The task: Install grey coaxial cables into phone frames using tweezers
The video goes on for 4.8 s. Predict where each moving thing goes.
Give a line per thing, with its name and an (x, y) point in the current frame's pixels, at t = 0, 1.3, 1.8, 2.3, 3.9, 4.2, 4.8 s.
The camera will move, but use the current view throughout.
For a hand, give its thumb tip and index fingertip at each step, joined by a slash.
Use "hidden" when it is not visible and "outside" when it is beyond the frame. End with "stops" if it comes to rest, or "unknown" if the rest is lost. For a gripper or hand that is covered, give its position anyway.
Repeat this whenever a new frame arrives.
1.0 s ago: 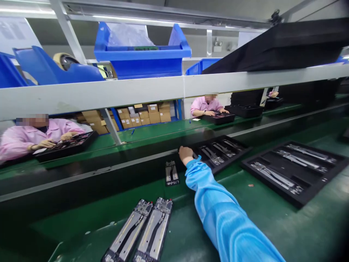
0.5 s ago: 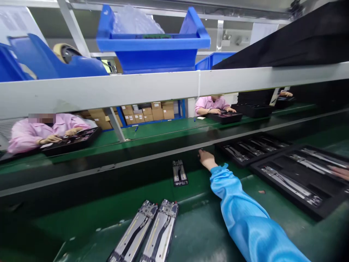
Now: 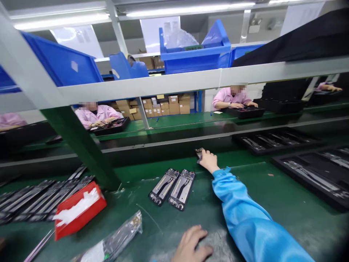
black tweezers: hidden outside (237, 230) (232, 208) (202, 239) (203, 243) (205, 252)
black phone frame: (164, 186) (164, 186) (164, 186) (215, 190) (218, 224) (217, 225) (216, 227)
black phone frame: (200, 154) (232, 209) (228, 196) (256, 186) stops
black phone frame: (182, 188) (182, 188) (206, 192) (238, 191) stops
left hand: (208, 261)/(210, 243) (171, 226)/(176, 214) (241, 223)/(227, 196) (252, 227)/(242, 202) (167, 195)/(167, 195) (159, 141)/(163, 141) (152, 67)/(156, 68)
right hand: (199, 159)/(203, 153) outside/(222, 253) unknown

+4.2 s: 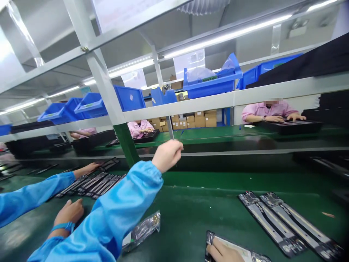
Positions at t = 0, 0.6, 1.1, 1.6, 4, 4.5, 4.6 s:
clear plastic bag: (141, 232) (141, 232) (141, 232) (144, 229) (179, 68) hidden hidden
bundle of grey coaxial cables: (142, 232) (142, 232) (142, 232) (144, 229) (169, 224) stops
black phone frame: (241, 260) outside outside outside (236, 252) (238, 258) (239, 259)
left hand: (179, 149)/(182, 150) (178, 94)/(181, 94) (177, 130)/(182, 120) (133, 243)/(140, 222) (172, 114)/(172, 99) unknown

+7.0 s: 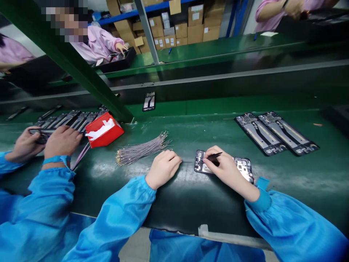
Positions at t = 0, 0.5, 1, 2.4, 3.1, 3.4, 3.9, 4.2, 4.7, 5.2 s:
single grey coaxial cable: (188, 162) (190, 164) (190, 163) (192, 161) (195, 161) stops
left hand: (180, 161)/(179, 163) (184, 165)/(182, 168) (184, 165)/(182, 168) (185, 163)/(187, 158) (192, 163)/(191, 164) stops

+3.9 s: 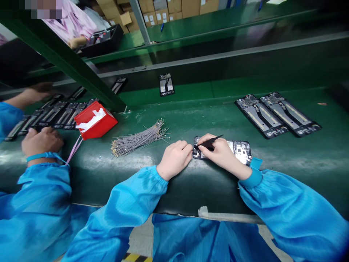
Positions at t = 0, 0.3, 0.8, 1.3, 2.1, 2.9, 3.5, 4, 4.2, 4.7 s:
black tweezers: (209, 142) (209, 146) (209, 143) (210, 143) (235, 137) (285, 163) (281, 160) (281, 169) (276, 171) (282, 161)
single grey coaxial cable: (194, 148) (194, 149) (194, 148) (194, 148) (194, 154) (243, 164) (242, 164) (243, 164) (242, 164) (245, 162)
left hand: (192, 151)/(189, 153) (191, 151)/(189, 153) (191, 151)/(190, 153) (192, 151)/(189, 153) (191, 155)/(192, 156) (230, 166)/(225, 167) (230, 166)/(225, 167) (229, 165)/(225, 166) (230, 164)/(226, 166) (238, 161)/(233, 163)
right hand: (201, 146)/(198, 147) (200, 148)/(197, 148) (200, 146)/(198, 147) (201, 146)/(198, 148) (224, 141)/(222, 142) (261, 161)/(261, 160) (260, 160)/(260, 161) (258, 167)/(256, 166) (257, 168)/(255, 167) (264, 158)/(258, 156)

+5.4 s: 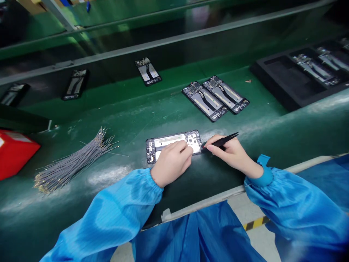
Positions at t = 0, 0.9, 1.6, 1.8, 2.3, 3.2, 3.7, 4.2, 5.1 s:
black tweezers: (221, 141) (220, 150) (208, 143) (208, 143) (205, 140) (200, 137) (198, 137) (196, 136) (190, 136)
single grey coaxial cable: (196, 151) (196, 152) (195, 152) (195, 153) (195, 155) (190, 155) (190, 155) (188, 155) (186, 157)
left hand: (190, 153)/(188, 157) (190, 154)/(188, 157) (190, 150)/(188, 153) (190, 150)/(190, 152) (191, 160)/(197, 157) (178, 159)/(189, 157) (179, 160)/(189, 157) (176, 158)/(187, 157) (176, 158)/(186, 159)
right hand: (208, 146)/(207, 150) (206, 153)/(203, 155) (201, 149)/(197, 143) (200, 151)/(196, 143) (201, 150)/(195, 140) (195, 150)/(191, 138) (193, 151)/(190, 138) (193, 151)/(189, 138) (191, 151)/(186, 139)

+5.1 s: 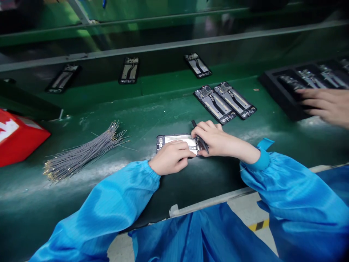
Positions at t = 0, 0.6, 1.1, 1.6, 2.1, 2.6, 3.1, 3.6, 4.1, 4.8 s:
black tweezers: (200, 137) (199, 139) (199, 138) (224, 118) (245, 101) (263, 87) (264, 110) (260, 114) (205, 138) (207, 136)
black phone frame: (182, 146) (181, 146) (182, 145) (177, 104) (192, 39) stops
black phone frame: (197, 65) (197, 65) (197, 65) (197, 65) (212, 59) (249, 78) (250, 98) (254, 100) (261, 100) (261, 100)
black phone frame: (129, 70) (129, 70) (129, 70) (129, 70) (129, 70) (148, 59) (173, 104) (193, 111) stops
black phone frame: (63, 78) (63, 78) (63, 78) (63, 78) (63, 78) (63, 78) (63, 78) (63, 78) (81, 62) (116, 71)
left hand: (186, 156)/(195, 158) (187, 152)/(190, 153) (188, 157)/(191, 160) (182, 151)/(188, 148) (160, 121)/(164, 116) (161, 81)/(158, 76) (184, 133)/(184, 118) (204, 140)/(205, 121) (105, 86)/(96, 83) (115, 88)/(109, 84)
right hand: (199, 151)/(195, 139) (198, 150)/(194, 141) (196, 152)/(192, 141) (184, 121)/(185, 106) (210, 68)/(215, 64) (251, 90)/(254, 86) (256, 111)/(256, 106) (251, 116)/(252, 110) (202, 142)/(195, 138) (206, 131)/(201, 130)

